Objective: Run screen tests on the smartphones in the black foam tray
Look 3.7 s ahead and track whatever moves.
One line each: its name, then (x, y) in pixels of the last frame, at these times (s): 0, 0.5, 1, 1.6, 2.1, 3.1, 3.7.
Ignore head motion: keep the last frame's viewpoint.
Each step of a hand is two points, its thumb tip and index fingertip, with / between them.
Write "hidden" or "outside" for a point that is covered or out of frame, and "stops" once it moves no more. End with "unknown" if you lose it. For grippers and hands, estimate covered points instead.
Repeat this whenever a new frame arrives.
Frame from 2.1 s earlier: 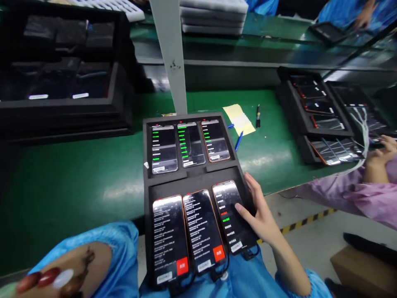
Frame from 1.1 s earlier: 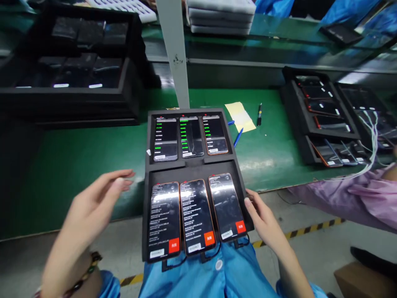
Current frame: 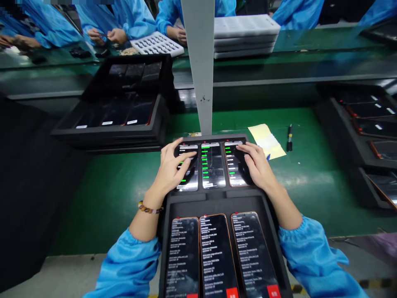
black foam tray of phones with lit test screens: (214, 199) (222, 203) (222, 212) (229, 215) (233, 223) (229, 229) (231, 234)
left hand: (141, 165)/(149, 158) (152, 175)/(160, 167) (130, 165)/(141, 160) (129, 163)/(141, 162) (133, 163)/(143, 163) stops
right hand: (200, 160)/(191, 150) (203, 158)/(194, 150) outside outside outside outside outside

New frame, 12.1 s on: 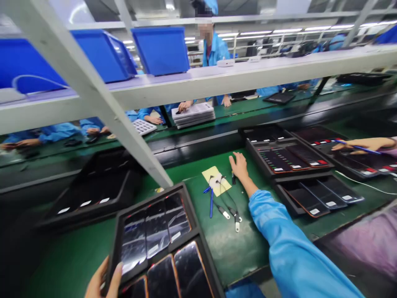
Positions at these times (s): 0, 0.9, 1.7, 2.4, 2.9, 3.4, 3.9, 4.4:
black foam tray of phones with dark screens: hidden (162, 242) (165, 244) (167, 246) (168, 254) (162, 244) (150, 235) (164, 249)
black pen: (234, 176) (130, 203) (130, 203) (130, 203) (208, 174) (41, 265) (31, 265) (156, 200)
right hand: (186, 161)/(189, 156) (126, 230)/(131, 209) (124, 227)/(133, 210) (145, 197)/(149, 191) (183, 171)/(187, 168) (119, 225)/(125, 227) (77, 263)/(89, 266) (158, 199)/(152, 195)

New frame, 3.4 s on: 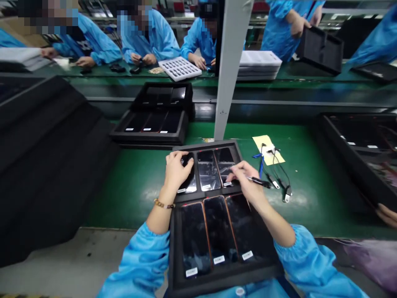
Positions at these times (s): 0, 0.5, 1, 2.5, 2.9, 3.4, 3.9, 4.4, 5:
black foam tray of phones with dark screens: (213, 200) (205, 189) (212, 204) (197, 185) (196, 187) (197, 186) (199, 188) (202, 191) (204, 194)
black pen: (256, 180) (165, 176) (254, 161) (216, 153) stops
blue pen: (261, 167) (261, 167) hidden (189, 179) (187, 181) (188, 180) (194, 179) (220, 181) (220, 183)
left hand: (144, 162)/(141, 157) (135, 152)/(136, 153) stops
right hand: (187, 171)/(188, 174) (141, 187)/(151, 193) (212, 161)/(204, 156) (140, 187)/(151, 195) (140, 190)/(150, 195) (141, 189)/(150, 194) (146, 183)/(156, 190) (170, 183)/(182, 192) (170, 184)/(181, 192)

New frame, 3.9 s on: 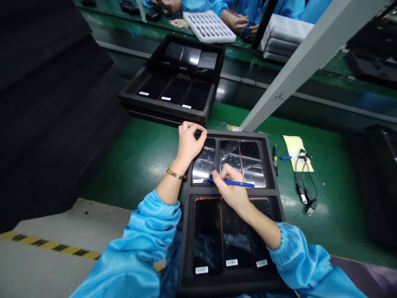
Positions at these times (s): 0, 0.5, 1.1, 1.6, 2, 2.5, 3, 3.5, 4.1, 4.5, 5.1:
black foam tray of phones with dark screens: (231, 193) (231, 197) (231, 200) (232, 201) (232, 202) (233, 201) (232, 202) (229, 202) (228, 202) (228, 203) (233, 196)
blue pen: (233, 183) (261, 191) (261, 194) (287, 193) (298, 202) (298, 203) (311, 212) outside outside outside outside
right hand: (171, 175)/(183, 186) (198, 180)/(211, 194) (198, 181)/(211, 194) (217, 176)/(227, 192) (225, 182)/(236, 198) (226, 184)/(237, 199) (234, 190)/(241, 205) (246, 267)/outside (246, 268)/outside (245, 272)/outside (209, 271)/outside

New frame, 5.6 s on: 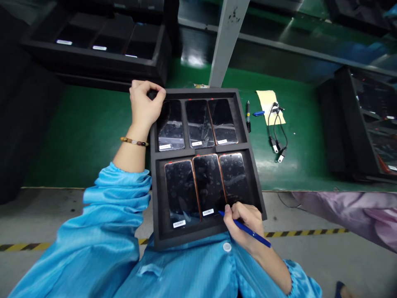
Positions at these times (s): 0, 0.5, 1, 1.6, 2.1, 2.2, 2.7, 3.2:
black foam tray of phones with dark screens: (203, 152) (205, 149) (204, 144) (204, 146) (207, 158) (207, 157) (204, 158) (206, 154)
blue pen: (246, 229) (206, 241) (198, 235) (202, 235) (290, 144) (292, 133) (300, 125) (300, 125)
left hand: (115, 94)/(115, 94) (117, 95)/(115, 95) (118, 93)/(116, 95) (118, 95)/(115, 96) (120, 135)/(118, 124) (123, 147)/(121, 134) (135, 120)/(128, 105) (134, 117)/(126, 103)
right hand: (181, 214)/(194, 232) (149, 233)/(160, 244) (151, 228)/(162, 246) (152, 227)/(164, 245) (234, 150)/(229, 141) (230, 142)/(225, 132) (168, 127)/(181, 114) (166, 130)/(181, 114)

